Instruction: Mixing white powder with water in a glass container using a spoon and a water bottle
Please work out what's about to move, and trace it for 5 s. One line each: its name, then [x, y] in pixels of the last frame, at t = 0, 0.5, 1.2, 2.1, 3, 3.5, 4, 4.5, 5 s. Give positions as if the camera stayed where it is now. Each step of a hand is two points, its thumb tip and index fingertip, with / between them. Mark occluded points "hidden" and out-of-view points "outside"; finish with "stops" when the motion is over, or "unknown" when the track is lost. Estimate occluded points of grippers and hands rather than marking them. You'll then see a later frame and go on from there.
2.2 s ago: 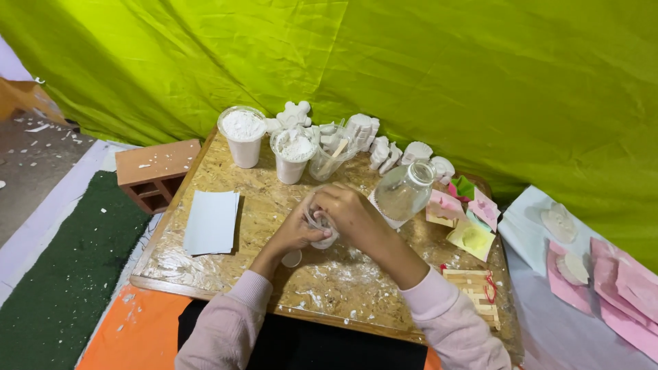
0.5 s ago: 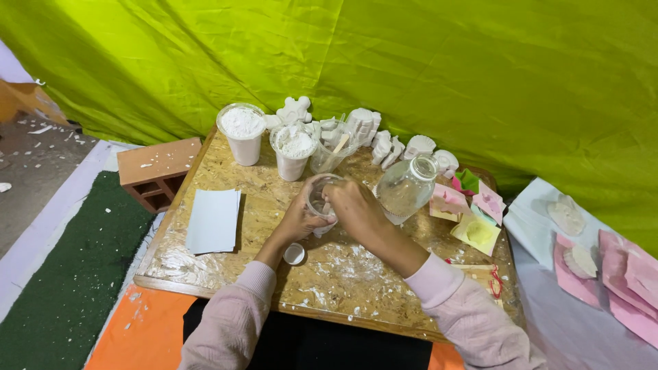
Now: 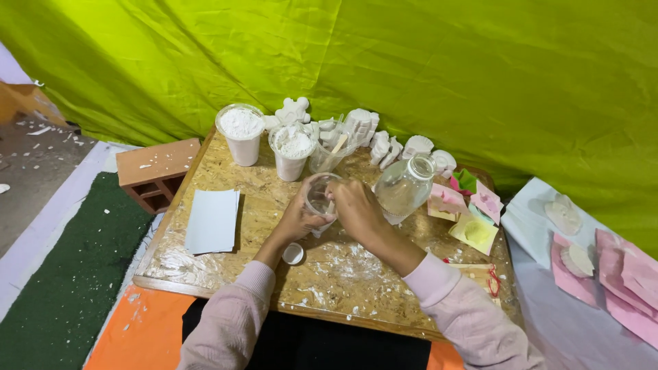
right hand: [332, 204]/[331, 210] [329, 197]/[328, 200] [339, 204]/[342, 207] [339, 205]/[337, 209] [328, 197]/[330, 204] [331, 198]/[332, 200] [333, 198]/[335, 197] [328, 203]/[329, 205] [336, 202]/[335, 203]

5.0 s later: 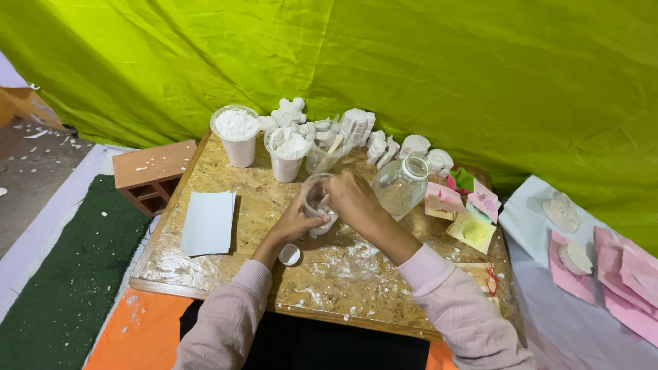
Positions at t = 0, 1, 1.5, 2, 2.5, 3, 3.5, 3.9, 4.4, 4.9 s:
wooden stirring stick: [324, 201] [323, 204] [330, 213] [332, 197] [326, 200] [311, 205] [317, 202] [318, 204] [325, 204] [319, 207]
left hand: [327, 222]/[322, 180] [330, 222]/[326, 180] [330, 250]/[319, 197] [309, 222]/[306, 177] [292, 179]/[309, 184] [289, 178]/[303, 182] [297, 179]/[311, 184] [297, 180]/[311, 184] stops
right hand: [332, 202]/[331, 203] [329, 202]/[329, 204] [335, 213]/[338, 216] [341, 200]/[340, 201] [337, 203]/[327, 202] [323, 208]/[310, 207] [328, 210]/[328, 205] [328, 209]/[326, 208] [345, 211]/[331, 210] [333, 212]/[323, 218]

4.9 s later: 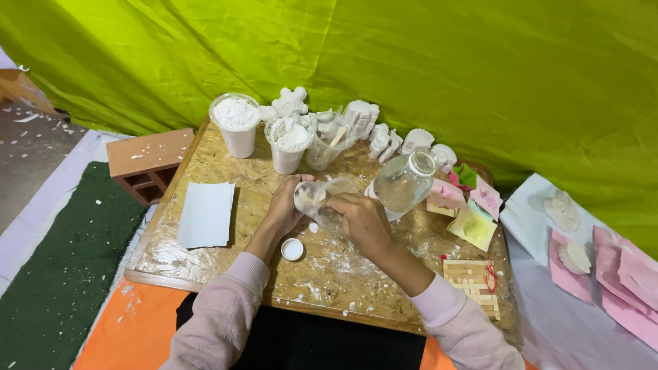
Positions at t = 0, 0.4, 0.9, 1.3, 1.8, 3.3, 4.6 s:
right hand: [336, 206]/[325, 212] [342, 208]/[337, 204] [342, 207]/[336, 206] [343, 206]/[335, 202] [343, 210]/[337, 210] [337, 210]/[333, 209] [346, 217]/[331, 208]

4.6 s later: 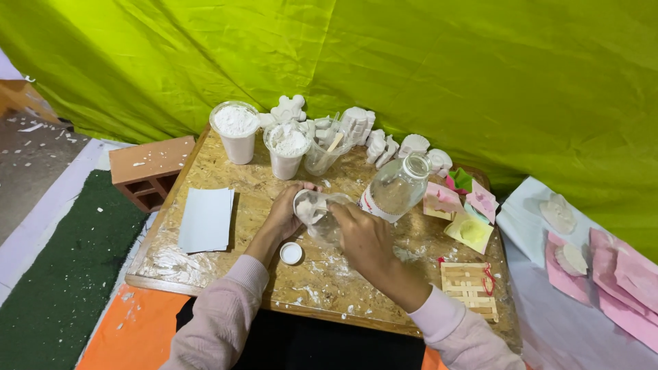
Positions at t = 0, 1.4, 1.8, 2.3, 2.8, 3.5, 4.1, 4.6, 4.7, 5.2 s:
wooden stirring stick: [322, 209] [324, 208] [326, 209] [326, 220] [325, 209] [333, 199] [330, 211] [324, 218] [323, 220] [326, 212]
left hand: [303, 183]/[314, 185] [304, 184]/[316, 186] [302, 185]/[315, 188] [301, 184]/[312, 186] [298, 186]/[311, 188] [305, 187]/[319, 188] [310, 190]/[320, 198] stops
right hand: [344, 220]/[330, 212] [343, 219]/[339, 219] [342, 219]/[336, 214] [338, 225]/[326, 223] [343, 215]/[333, 212] [356, 205]/[341, 204] [341, 218]/[335, 225] [340, 225]/[334, 237] [339, 230]/[336, 237] [341, 224]/[341, 223]

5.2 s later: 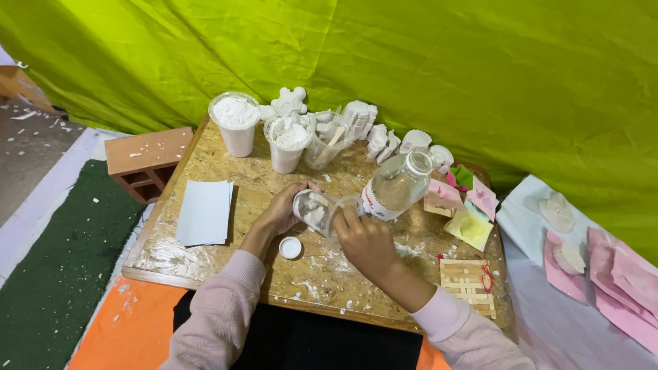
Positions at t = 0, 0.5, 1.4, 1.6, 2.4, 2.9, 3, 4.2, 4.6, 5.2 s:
wooden stirring stick: [327, 208] [325, 215] [314, 202] [318, 209] [322, 219] [317, 208] [311, 212] [310, 203] [321, 209] [328, 216]
right hand: [343, 220]/[342, 219] [341, 216]/[328, 221] [332, 221]/[330, 223] [337, 219]/[332, 217] [336, 227]/[329, 229] [336, 222]/[327, 228] [335, 225]/[324, 230] [326, 213]/[321, 211] [336, 214]/[330, 209] [341, 229]/[343, 235]

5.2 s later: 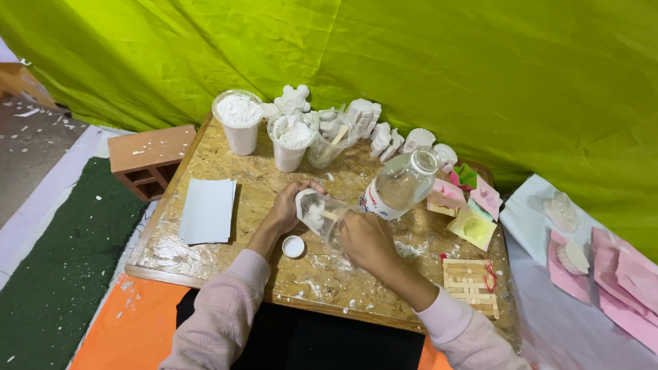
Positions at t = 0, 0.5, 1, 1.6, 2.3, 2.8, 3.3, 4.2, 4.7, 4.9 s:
wooden stirring stick: [331, 216] [326, 210] [328, 215] [319, 224] [317, 207] [314, 210] [323, 212] [327, 217] [324, 225] [330, 224]
right hand: [344, 229]/[346, 235] [345, 219]/[332, 232] [336, 228]/[326, 230] [340, 235]/[325, 231] [334, 217]/[326, 210] [328, 217]/[328, 214] [337, 222]/[336, 230] [342, 231]/[343, 244] [339, 228]/[338, 237] [344, 222]/[343, 226]

